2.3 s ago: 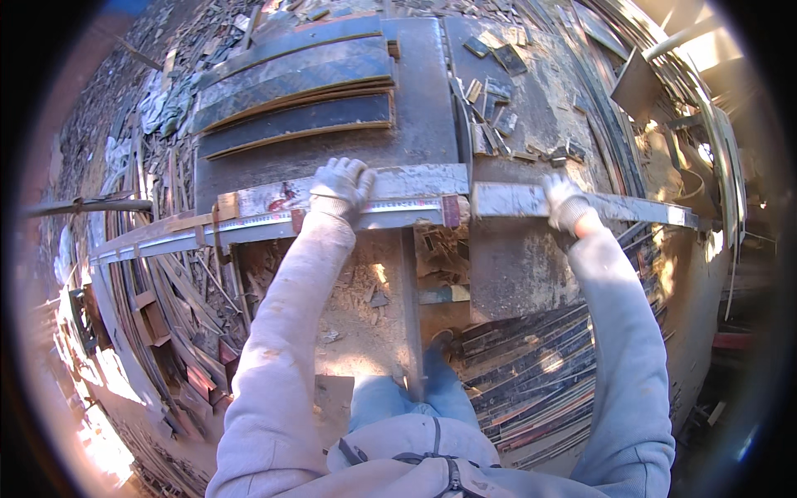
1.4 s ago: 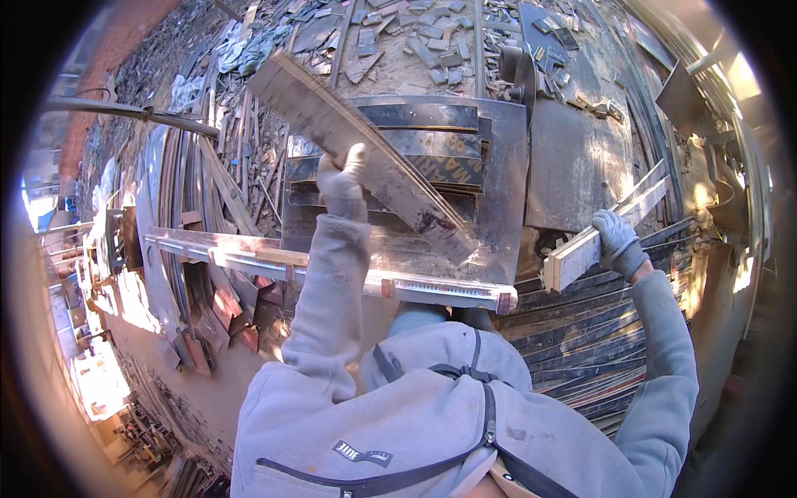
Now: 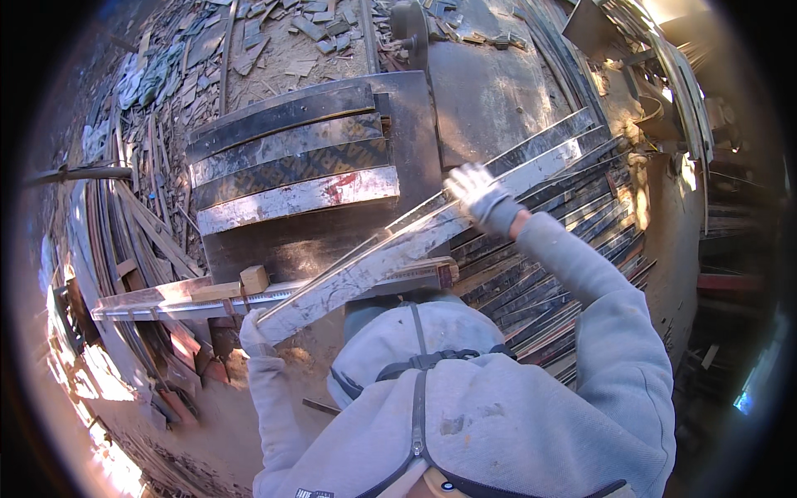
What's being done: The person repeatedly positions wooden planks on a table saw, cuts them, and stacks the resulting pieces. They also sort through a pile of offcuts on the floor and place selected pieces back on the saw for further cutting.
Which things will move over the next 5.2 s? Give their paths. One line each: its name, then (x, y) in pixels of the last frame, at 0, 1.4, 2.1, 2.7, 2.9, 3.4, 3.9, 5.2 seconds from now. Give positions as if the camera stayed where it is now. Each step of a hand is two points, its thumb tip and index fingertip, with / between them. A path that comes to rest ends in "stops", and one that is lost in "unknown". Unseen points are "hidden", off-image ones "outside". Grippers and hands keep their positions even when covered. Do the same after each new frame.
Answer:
long white plywood strip bundle: (417, 237) (437, 244) (432, 254) (445, 240) (450, 238) (449, 235) (442, 234) (521, 232)
sliding saw table with ruler fence: (326, 230) (326, 230) (326, 230) (331, 214) (336, 208) (342, 198) (339, 194) (337, 186)
left hand: (255, 310)/(264, 308) (321, 256)/(318, 244) (382, 271)/(368, 245) (375, 254)/(368, 236) (373, 251)/(366, 234) (371, 245)/(365, 231) (372, 241)/(365, 226) (373, 233)/(365, 220)
right hand: (458, 213)/(444, 184) (543, 230)/(536, 214) (535, 245)/(529, 221) (527, 236)/(522, 214) (529, 237)/(523, 216) (525, 237)/(524, 214) (528, 235)/(525, 212) (525, 224)/(524, 204)

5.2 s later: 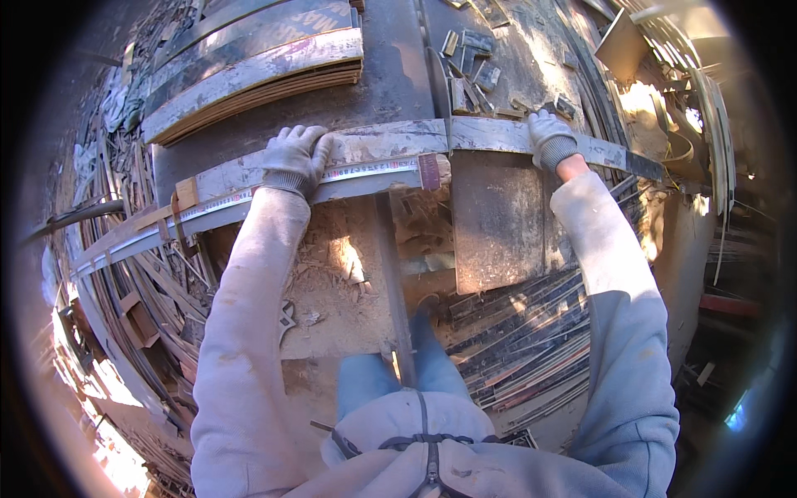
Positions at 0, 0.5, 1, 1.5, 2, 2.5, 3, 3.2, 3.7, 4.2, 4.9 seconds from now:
long white plywood strip bundle: (536, 138) (551, 265) (572, 313) (541, 324) (396, 356) (398, 356) (403, 363) (406, 365) (412, 361) (410, 352) (390, 342)
white worn plywood strips: (318, 151) (314, 168) (309, 315) (261, 322) (275, 323) stops
sliding saw table with ruler fence: (299, 110) (288, 137) (321, 324) (321, 324) (321, 324) (321, 324) (321, 324) (321, 324) (321, 324) (322, 308) (323, 295)
left hand: (331, 142)/(324, 132) (341, 159)/(324, 149) (334, 325)/(323, 290) (282, 316)/(264, 272) (284, 368)/(271, 347) (328, 363)/(308, 337) (369, 376)/(363, 350) (365, 372)/(360, 348) (385, 377)/(378, 349) (381, 359)/(376, 337) (378, 344)/(371, 324)
right hand: (541, 148)/(534, 123) (565, 296)/(575, 268) (573, 347)/(591, 314) (558, 342)/(562, 313) (417, 374)/(402, 344) (510, 326)/(504, 305) (484, 353)/(470, 332) (518, 343)/(507, 309) (535, 330)/(530, 308) (493, 367)/(494, 337) (408, 360)/(403, 337)

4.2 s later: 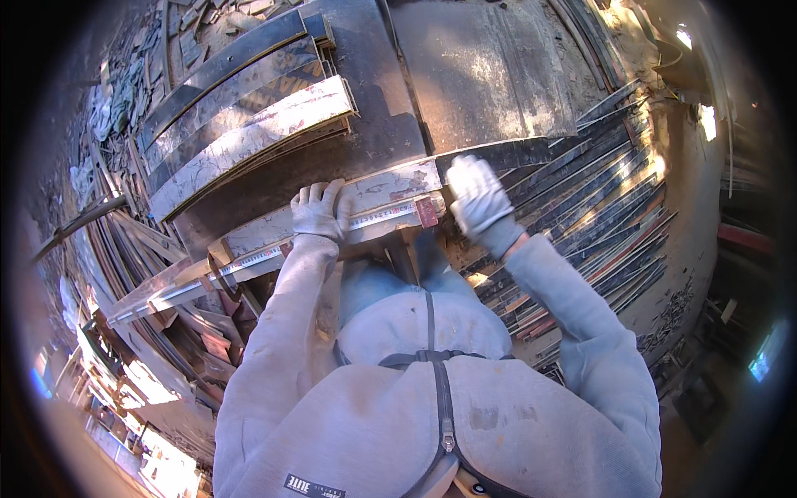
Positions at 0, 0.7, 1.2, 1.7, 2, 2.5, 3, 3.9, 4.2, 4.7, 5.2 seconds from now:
long white plywood strip bundle: (374, 194) (352, 183) (349, 177) (341, 177) (335, 183) (354, 190) (334, 195) (217, 117) stops
short black plywood strips: hidden (491, 139) (491, 139) (465, 117) (507, 116) (495, 24) (495, 24) (477, 9) (480, 27) (402, 170) (427, 166)
sliding saw table with ruler fence: (296, 172) (292, 151) (294, 149) (300, 145) (296, 152) (288, 173) stops
left hand: (347, 201)/(341, 182) (340, 181)/(333, 167) (333, 172)/(329, 158) (333, 179)/(328, 165) (332, 186)/(325, 172) (344, 208)/(315, 172) (295, 230)/(283, 190) (220, 113)/(193, 92) (347, 209)/(319, 176) (402, 229)/(353, 174) (406, 217)/(374, 162)
right hand: (456, 201)/(449, 168) (373, 202)/(366, 182) (364, 194)/(364, 183) (512, 140)/(511, 104) (532, 160)/(547, 139) (409, 173)/(437, 154) (404, 176)/(423, 135) (486, 40)/(511, 7) (488, 46)/(492, 46) (453, 162)/(427, 138) (468, 169)/(460, 124)

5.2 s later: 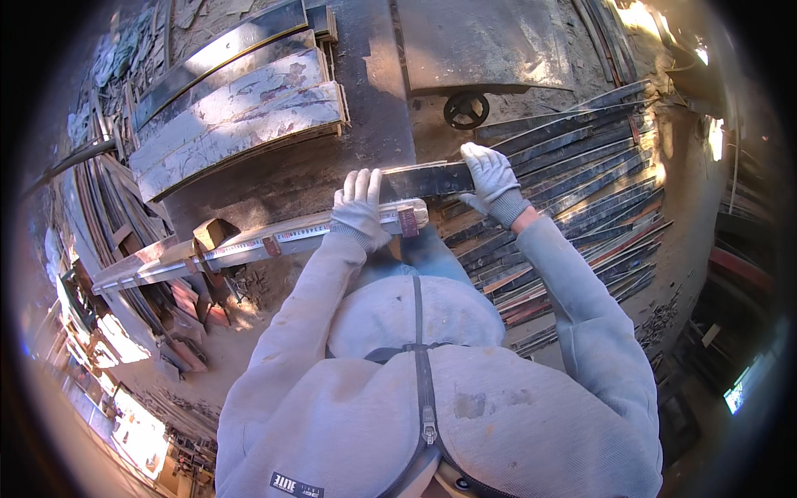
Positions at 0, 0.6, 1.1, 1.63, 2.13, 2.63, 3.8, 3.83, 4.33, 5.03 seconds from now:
short black plywood strips: (423, 181) (424, 183) (422, 165) (411, 143) (409, 138) (382, 140) (405, 159) (429, 167) (537, 255) (483, 258)
sliding saw table with ruler fence: (286, 172) (286, 172) (287, 155) (277, 146) (275, 135) (278, 124) hidden hidden (275, 127) (275, 127)
left hand: (394, 229)/(371, 170) (390, 231)/(373, 172) (383, 216)/(370, 160) (377, 204)/(365, 146) (378, 200)/(363, 142) (378, 196)/(362, 140) (416, 199)/(412, 183) (438, 209)/(433, 193) (460, 195)/(455, 181) (386, 134)/(381, 118)
right hand: (463, 191)/(464, 146) (470, 195)/(465, 158) (469, 179)/(464, 148) (463, 157)/(456, 128) (460, 151)/(451, 123) (473, 190)/(479, 181) (610, 391)/(607, 379) (604, 379)/(601, 366) (541, 285)/(536, 271) (505, 271)/(495, 269)

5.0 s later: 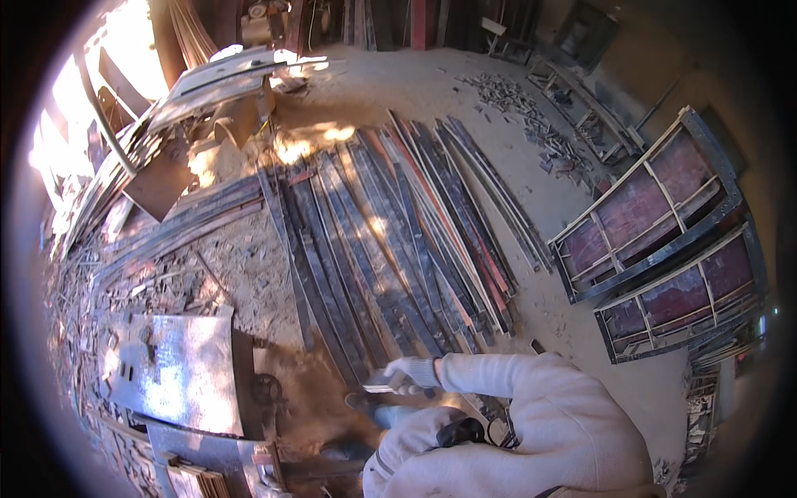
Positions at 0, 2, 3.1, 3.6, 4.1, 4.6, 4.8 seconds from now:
white worn plywood strips: (193, 481) (193, 481) (193, 481) (193, 481) (193, 481) (193, 481) outside
left hand: (258, 463)/(253, 459) outside outside outside outside outside outside
right hand: (385, 365)/(386, 374) (227, 470)/(226, 460) outside/(243, 497) (247, 495)/(241, 489) (249, 495)/(242, 484) outside/(208, 496) outside

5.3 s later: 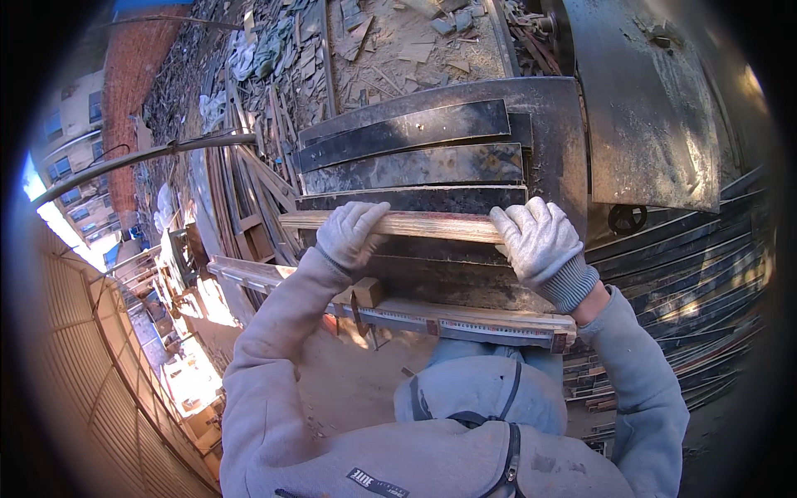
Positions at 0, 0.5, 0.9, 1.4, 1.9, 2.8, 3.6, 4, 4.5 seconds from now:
white worn plywood strips: (405, 225) (424, 173) (464, 167) (464, 167) hidden hidden hidden hidden hidden
left hand: (382, 237)/(386, 200) (384, 165)/(395, 150) (394, 181)/(380, 147) (385, 181)/(359, 152) (408, 193)/(368, 154) (376, 188)/(349, 159) (364, 184)/(345, 159) stops
right hand: (507, 237)/(498, 205) (493, 158)/(505, 150) (561, 222)/(561, 211) (504, 260)/(513, 234) (512, 249)/(522, 228) (522, 214)/(535, 192) (503, 199)/(514, 185) (518, 210)/(529, 188) (506, 211)/(523, 180)

